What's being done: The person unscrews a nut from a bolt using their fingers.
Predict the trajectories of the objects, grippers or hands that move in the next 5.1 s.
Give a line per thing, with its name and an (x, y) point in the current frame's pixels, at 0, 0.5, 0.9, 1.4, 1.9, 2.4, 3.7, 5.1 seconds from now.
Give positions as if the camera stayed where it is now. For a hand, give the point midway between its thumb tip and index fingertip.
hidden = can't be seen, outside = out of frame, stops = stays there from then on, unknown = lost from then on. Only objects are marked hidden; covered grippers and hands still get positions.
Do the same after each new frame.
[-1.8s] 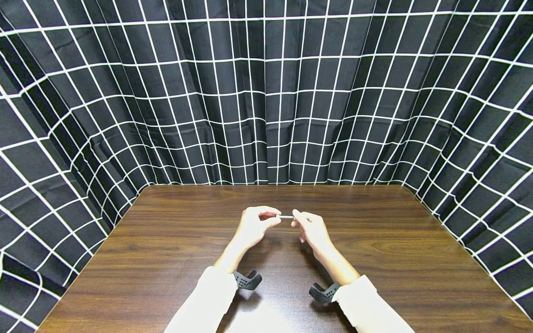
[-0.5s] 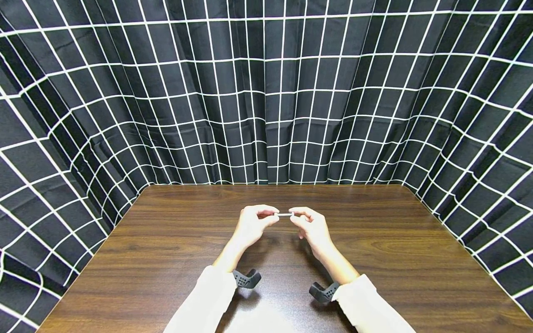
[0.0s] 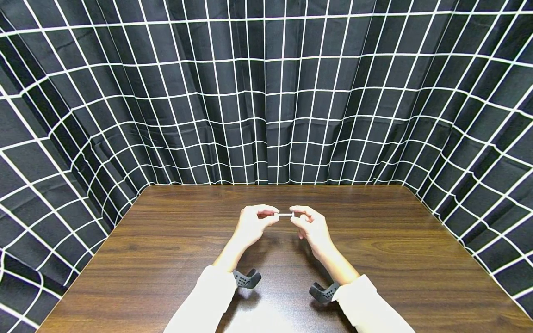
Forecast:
silver metal bolt: (283, 215) (283, 215) (284, 216) (283, 215) (283, 215) (282, 214) (276, 218) (273, 237)
small metal nut: (293, 215) (294, 215) (295, 216) (293, 216) (293, 215) (292, 214) (293, 221) (294, 234)
left hand: (283, 215) (284, 216) (284, 217) (285, 216) (283, 216) (283, 215) (275, 218) (274, 237)
right hand: (297, 214) (300, 215) (300, 219) (298, 218) (297, 217) (297, 216) (297, 223) (297, 236)

